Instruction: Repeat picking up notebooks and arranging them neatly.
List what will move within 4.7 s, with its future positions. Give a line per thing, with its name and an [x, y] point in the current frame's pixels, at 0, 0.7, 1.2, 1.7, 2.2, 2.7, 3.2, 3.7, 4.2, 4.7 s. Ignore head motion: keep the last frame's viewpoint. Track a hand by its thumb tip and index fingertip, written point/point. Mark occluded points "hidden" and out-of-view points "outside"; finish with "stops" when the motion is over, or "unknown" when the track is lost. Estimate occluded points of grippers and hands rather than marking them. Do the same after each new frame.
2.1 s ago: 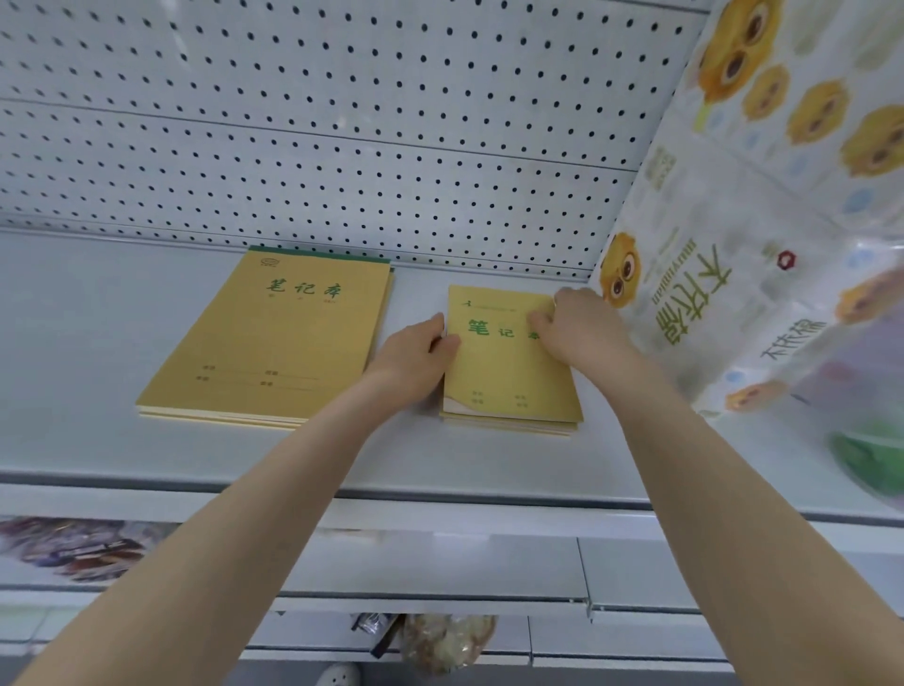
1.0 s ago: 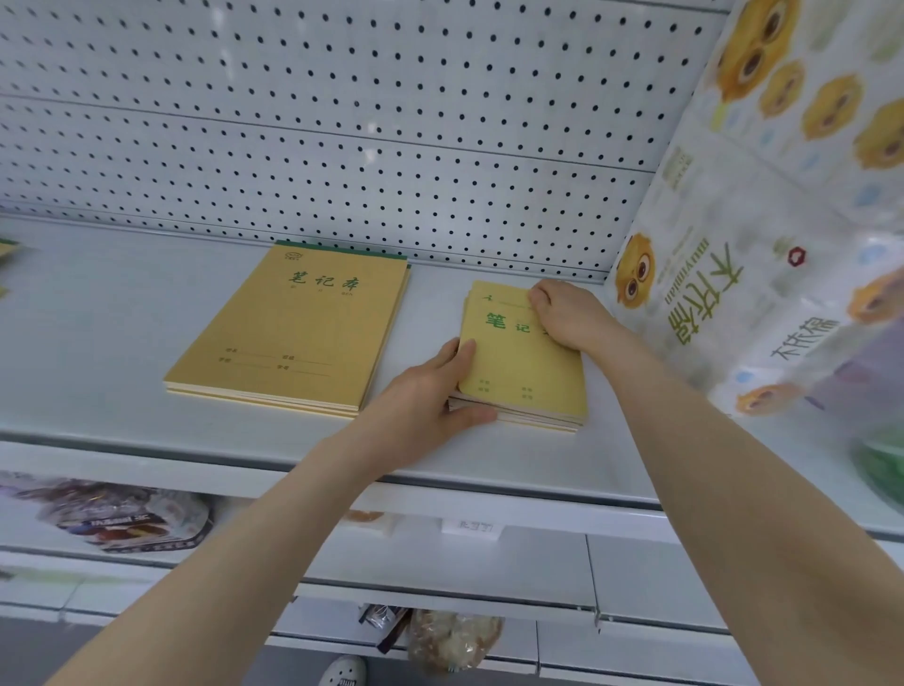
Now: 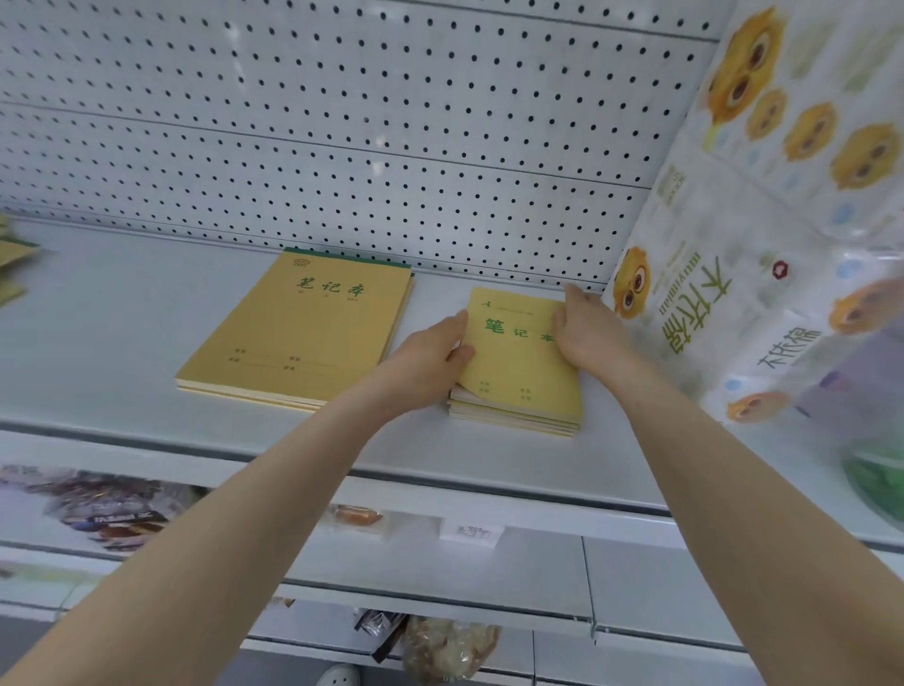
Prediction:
small yellow notebook: [520, 355] [523, 333] stops
small yellow notebook: hidden outside outside outside outside outside outside outside [153, 554] [468, 387]
small yellow notebook: hidden hidden hidden hidden outside outside outside outside [54, 395] [255, 295]
left hand: [471, 343]/[471, 307] [63, 366]/[70, 323] outside outside outside outside outside outside [19, 329]/[31, 318] [219, 245]/[230, 237]
right hand: [565, 307]/[572, 282] [253, 297]/[257, 255] outside outside outside outside outside outside [221, 476]/[239, 476] [541, 313]/[538, 315]

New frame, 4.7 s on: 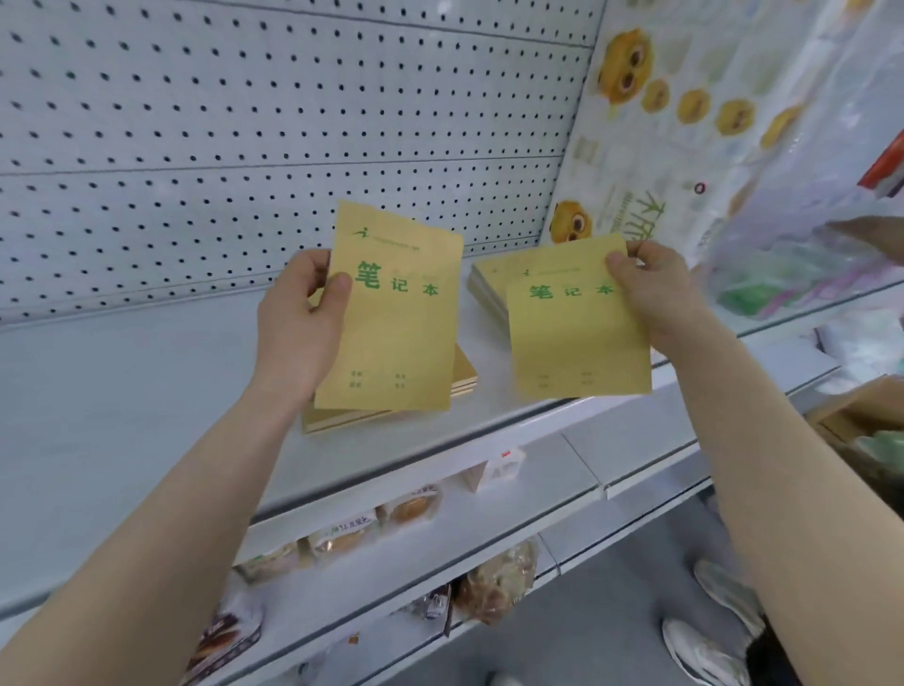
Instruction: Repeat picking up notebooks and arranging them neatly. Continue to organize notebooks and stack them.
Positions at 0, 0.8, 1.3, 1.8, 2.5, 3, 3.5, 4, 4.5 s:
small yellow notebook: [576, 318] [539, 293] [536, 288] [540, 296] [572, 311] hidden hidden hidden hidden
small yellow notebook: [391, 308] [440, 281] [448, 284] [467, 278] [524, 254] [532, 295] [531, 285] stops
left hand: [339, 274]/[350, 264] [404, 255]/[409, 244] [418, 254]/[419, 246] [437, 249]/[447, 238] [500, 259]/[498, 254] [557, 342]/[531, 308] [517, 339]/[492, 299] [207, 484]/[189, 426] outside
right hand: [611, 249]/[603, 253] [558, 265]/[546, 241] [559, 261]/[541, 242] [561, 267]/[535, 255] [571, 226]/[555, 218] [554, 262]/[550, 263] [548, 256]/[536, 249] [334, 382]/[319, 343] outside

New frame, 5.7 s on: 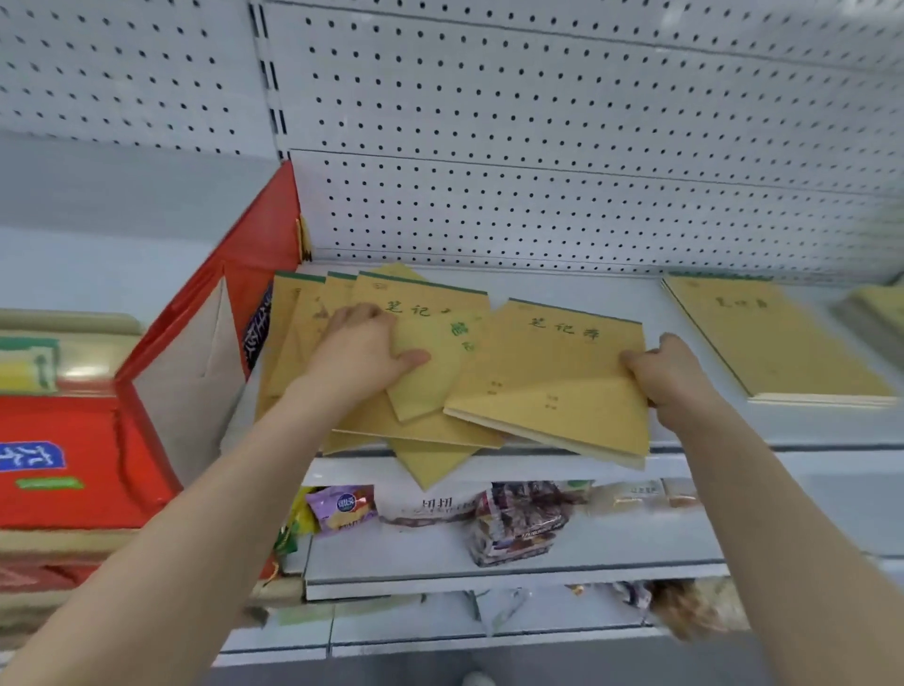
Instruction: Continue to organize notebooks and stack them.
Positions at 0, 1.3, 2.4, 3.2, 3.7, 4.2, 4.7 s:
large tan notebook with green binding: [555, 375] [636, 527] outside [755, 326] [741, 343] [768, 344] [739, 332]
small yellow notebook: [435, 361] [473, 424] [742, 326] [710, 274] [755, 286] [810, 292] outside
left hand: [427, 352]/[391, 312] [433, 416]/[437, 370] [680, 324]/[680, 299] [663, 280]/[658, 258] [708, 292]/[703, 271] [752, 293]/[753, 271] outside
right hand: [623, 355]/[651, 342] [745, 563]/[749, 529] outside [823, 306]/[805, 297] [820, 319]/[811, 292] [837, 278]/[810, 283] outside

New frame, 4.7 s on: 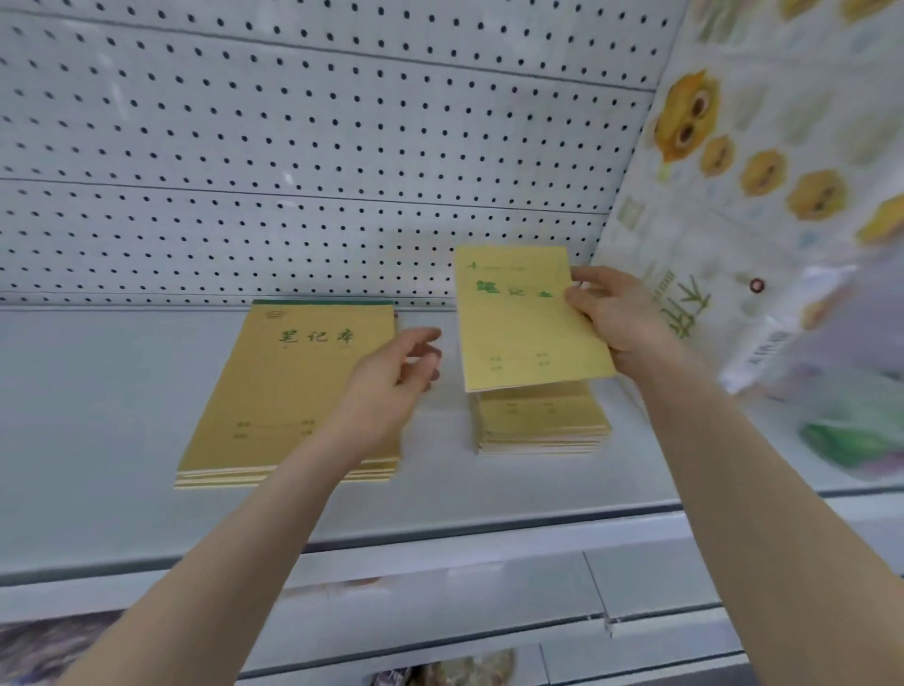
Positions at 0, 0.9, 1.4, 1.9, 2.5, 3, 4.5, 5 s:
small yellow notebook: [527, 317] [533, 373] stops
left hand: [430, 355]/[440, 333] [508, 448]/[497, 394] [359, 430]/[353, 375] outside outside outside outside outside
right hand: [571, 291]/[567, 277] [533, 334]/[529, 321] [437, 339]/[438, 314] outside outside outside outside outside/[4, 500]

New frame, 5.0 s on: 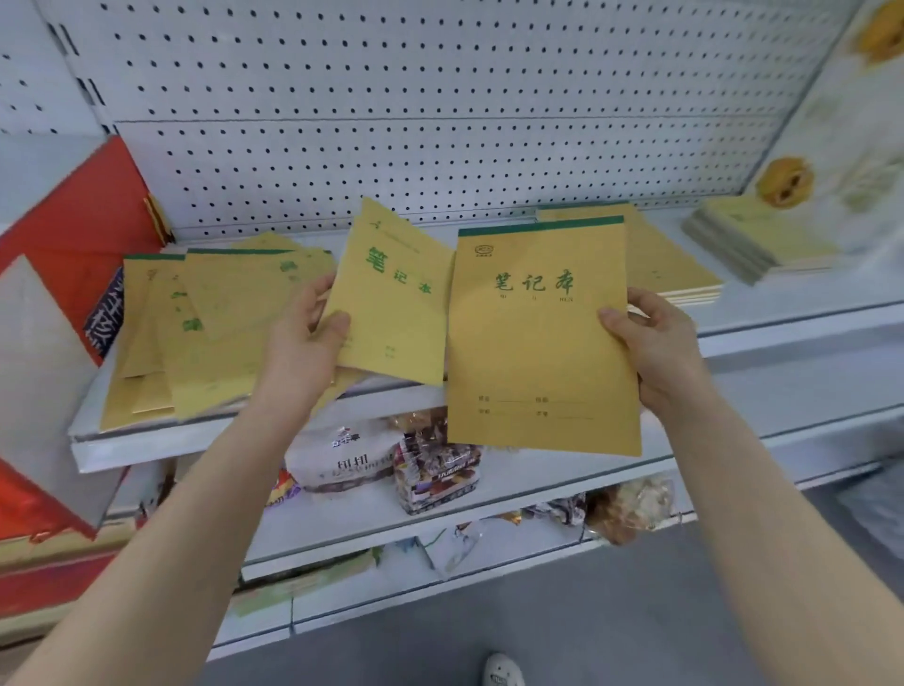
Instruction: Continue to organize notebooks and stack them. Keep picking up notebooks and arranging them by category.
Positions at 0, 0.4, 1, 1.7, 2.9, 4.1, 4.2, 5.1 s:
large tan notebook with green binding: [541, 337] [684, 321] [685, 240] [619, 258] [610, 247] stops
small yellow notebook: [390, 293] [515, 266] [519, 224] [514, 202] [740, 241] [744, 225] stops
left hand: [338, 315]/[341, 274] [482, 293]/[485, 253] [513, 247]/[506, 211] [503, 214]/[511, 175] [697, 254]/[672, 242] [618, 271]/[599, 254] [583, 285]/[563, 266] [251, 362]/[242, 358]
right hand: [601, 312]/[604, 293] [745, 296]/[746, 279] [729, 210]/[721, 202] [666, 223]/[654, 213] [803, 196]/[782, 175] [689, 208]/[683, 200] [658, 220]/[650, 210] [314, 269]/[316, 252]

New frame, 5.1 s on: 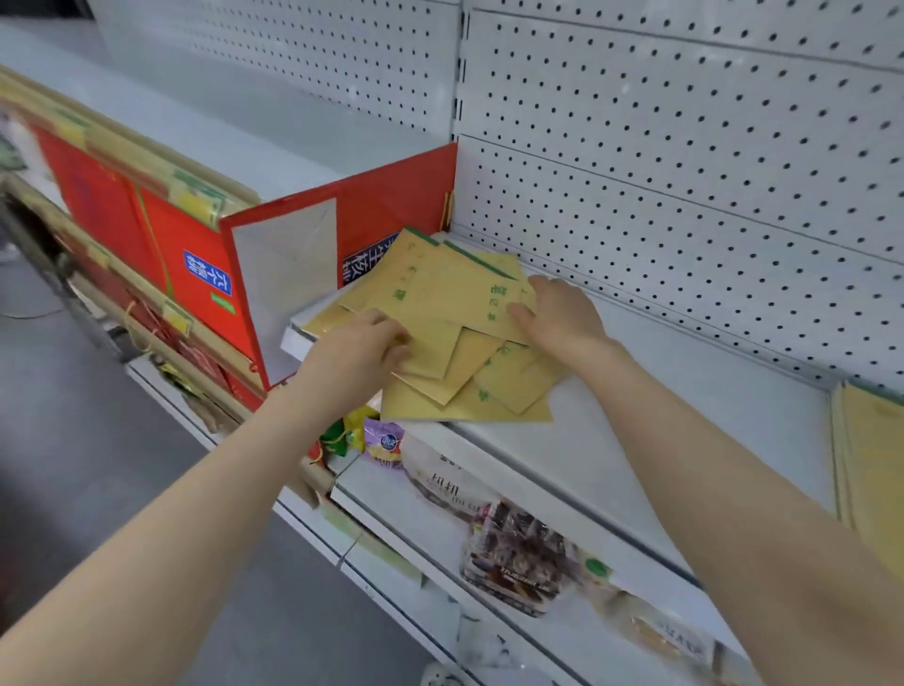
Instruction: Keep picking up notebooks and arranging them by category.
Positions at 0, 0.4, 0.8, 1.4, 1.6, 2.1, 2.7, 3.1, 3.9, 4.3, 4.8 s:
small yellow notebook: [466, 294] [473, 299] [500, 316] [538, 333] [564, 378] outside outside outside outside outside outside
small yellow notebook: [412, 325] [413, 341] [416, 328] [420, 309] [434, 321] [589, 476] outside outside outside outside outside
left hand: [402, 345]/[403, 338] [416, 320]/[400, 300] [415, 308]/[397, 249] [397, 282]/[404, 253] [410, 292]/[418, 264] [546, 424]/[564, 395] outside outside outside outside outside
right hand: [507, 303]/[525, 290] [486, 318]/[526, 301] [533, 322]/[586, 294] [591, 368]/[600, 348] [602, 434]/[632, 413] outside outside outside outside outside outside

